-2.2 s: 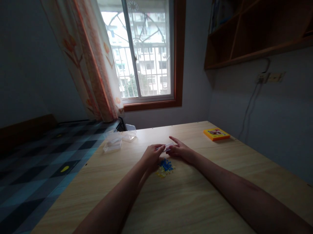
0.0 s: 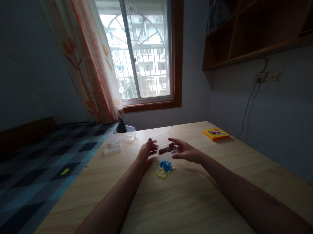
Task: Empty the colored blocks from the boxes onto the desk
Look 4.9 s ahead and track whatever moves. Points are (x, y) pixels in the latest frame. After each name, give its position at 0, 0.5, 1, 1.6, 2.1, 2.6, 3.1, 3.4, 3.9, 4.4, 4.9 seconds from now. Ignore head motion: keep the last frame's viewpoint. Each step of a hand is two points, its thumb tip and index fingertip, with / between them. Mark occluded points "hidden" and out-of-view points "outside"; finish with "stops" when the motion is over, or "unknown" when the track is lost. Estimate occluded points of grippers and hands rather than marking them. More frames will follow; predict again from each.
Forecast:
clear plastic box: (166, 146) (178, 143) (172, 151) (165, 156) (162, 158) (161, 158) (172, 138) (173, 139) (173, 139) (171, 145) (160, 148)
bunch of dark brown blocks: (166, 150) (180, 146) (175, 156) (170, 161) (168, 166) (168, 166) hidden hidden hidden hidden hidden
left hand: (151, 138)/(157, 143) (164, 154)/(164, 152) (172, 181)/(166, 156) (171, 179)/(166, 157) (171, 178)/(167, 159) (171, 177)/(168, 157) (178, 183)/(173, 158) (177, 175)/(179, 164) (174, 170)/(176, 168) (162, 157)/(164, 153) (158, 156)/(161, 156)
right hand: (173, 159)/(168, 140) (184, 157)/(179, 136) (183, 161)/(171, 142) (186, 160)/(166, 152) (182, 159)/(164, 157) (182, 159)/(164, 158) (184, 149)/(177, 137) (182, 149)/(178, 134) (178, 151)/(178, 134) (175, 157)/(175, 145) (172, 160)/(171, 146)

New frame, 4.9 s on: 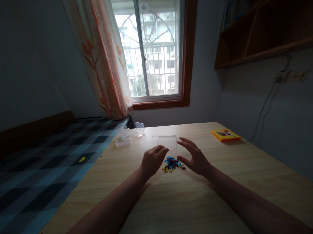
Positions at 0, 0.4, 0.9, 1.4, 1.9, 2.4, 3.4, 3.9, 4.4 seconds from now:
clear plastic box: (167, 144) (141, 138) (139, 136) stops
orange box with yellow picture lid: (226, 135) (226, 135) (226, 135) (226, 135) (226, 135) (226, 135) (222, 134) (213, 135) (196, 139)
left hand: (166, 151)/(168, 152) (146, 146)/(144, 146) (146, 148)/(145, 147) (148, 150)/(143, 143) (149, 148)/(144, 142) (151, 150)/(148, 148) (150, 144)/(147, 145) (150, 142)/(149, 144) (154, 144)/(152, 146)
right hand: (179, 156)/(178, 143) (184, 149)/(181, 143) (188, 148)/(183, 145) (188, 149)/(182, 148) (190, 147)/(185, 146) (191, 147)/(188, 147) (224, 138)/(229, 133) (216, 140)/(218, 135) (198, 144)/(195, 138)

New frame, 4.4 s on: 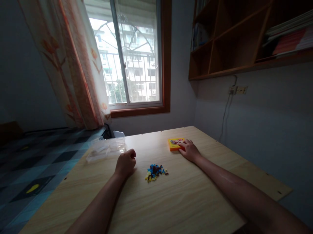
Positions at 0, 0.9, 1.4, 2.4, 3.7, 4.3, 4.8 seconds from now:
orange box with yellow picture lid: (178, 144) (157, 150) (157, 150) (156, 150) (159, 151) (157, 149) (157, 148)
left hand: (136, 155)/(134, 157) (141, 149)/(139, 148) (151, 160)/(149, 149) (149, 160)/(150, 151) (149, 156)/(150, 151) (149, 157)/(148, 145) (151, 158)/(148, 145)
right hand: (180, 149)/(177, 144) (164, 153)/(161, 143) (162, 158)/(161, 145) (163, 157)/(161, 148) (165, 145)/(164, 144) (164, 150)/(166, 152) (166, 152)/(165, 153)

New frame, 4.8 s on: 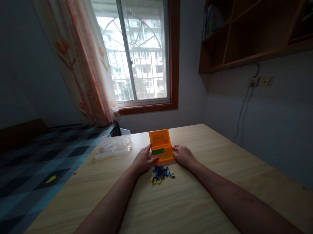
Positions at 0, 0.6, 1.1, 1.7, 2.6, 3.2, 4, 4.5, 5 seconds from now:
orange box with yellow picture lid: (162, 148) (162, 148) (164, 146) (167, 145) (171, 142) (171, 141) (164, 142) (156, 144) (154, 147)
bunch of green blocks: (158, 151) (158, 149) (160, 147) (163, 147) (168, 144) (169, 154) (168, 157) (164, 162) (160, 167)
left hand: (157, 158)/(154, 144) (158, 158)/(154, 145) (159, 161)/(155, 144) (159, 161)/(157, 143) (166, 160)/(160, 147) (168, 162)/(164, 153) unknown
right hand: (173, 152)/(172, 152) (174, 149)/(168, 146) (174, 149)/(172, 137) (175, 154)/(173, 135) (179, 147)/(176, 135) (179, 146)/(175, 134) (176, 151)/(166, 139) (173, 157)/(159, 146) (172, 157)/(158, 148)

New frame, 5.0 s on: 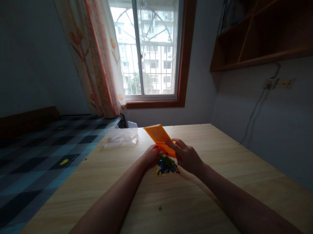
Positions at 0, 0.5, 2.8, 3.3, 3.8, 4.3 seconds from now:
orange box with yellow picture lid: (161, 140) (159, 143) (96, 157) (101, 160) (104, 161) (113, 155)
left hand: (167, 148)/(169, 147) (166, 147)/(170, 147) (82, 142)/(85, 142) (91, 144)/(93, 146) (106, 157)/(104, 154) (117, 159)/(119, 152)
right hand: (178, 152)/(165, 142) (180, 152)/(166, 149) (186, 142)/(181, 140) (186, 142)/(181, 139) (186, 143)/(181, 141) (185, 147)/(179, 146)

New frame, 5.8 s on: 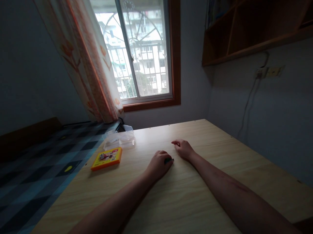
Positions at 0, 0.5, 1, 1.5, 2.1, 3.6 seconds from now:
pile of small colored blocks: (167, 161) (167, 159) (167, 157) (159, 163) (154, 164) (161, 164)
left hand: (172, 162)/(173, 161) (172, 158)/(169, 158) (169, 156)/(168, 157) (146, 142)/(147, 143) (142, 142)/(142, 142) (164, 159)/(164, 156)
right hand: (171, 143)/(172, 143) (168, 148)/(164, 143) (170, 144)/(166, 140) (156, 166)/(153, 152) (150, 166)/(146, 166) (172, 137)/(170, 138)

